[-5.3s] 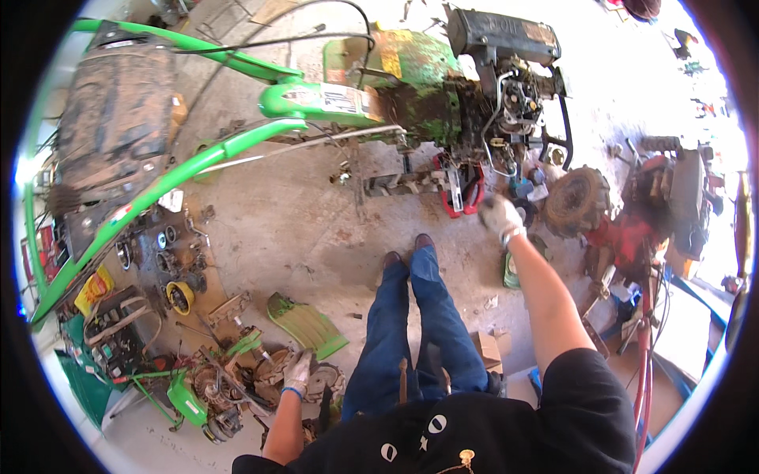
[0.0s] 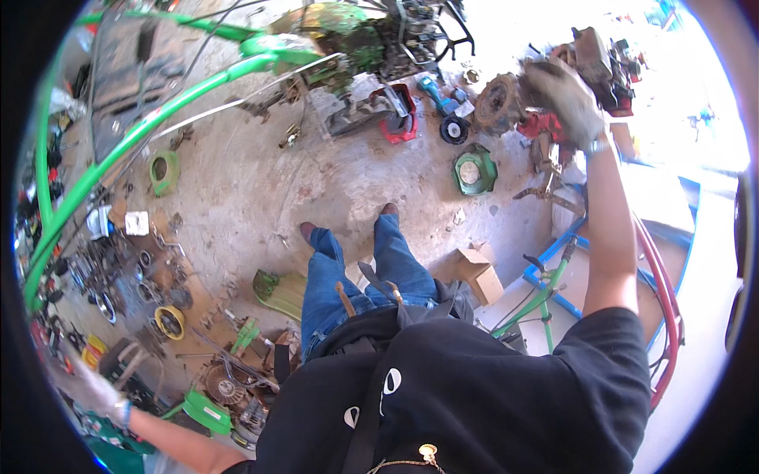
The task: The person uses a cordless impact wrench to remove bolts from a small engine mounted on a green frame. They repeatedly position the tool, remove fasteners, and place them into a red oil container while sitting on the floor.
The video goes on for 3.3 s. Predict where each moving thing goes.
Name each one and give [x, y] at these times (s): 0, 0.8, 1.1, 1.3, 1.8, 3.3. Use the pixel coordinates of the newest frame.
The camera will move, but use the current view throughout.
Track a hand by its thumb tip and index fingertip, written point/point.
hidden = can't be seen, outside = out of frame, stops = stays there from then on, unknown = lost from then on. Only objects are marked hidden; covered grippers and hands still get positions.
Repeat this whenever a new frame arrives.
right hand: [526, 79]/[522, 67] [580, 234]/[573, 231] [580, 231]/[574, 230] [587, 228]/[579, 227] [628, 162]/[622, 158] outside/[615, 2]

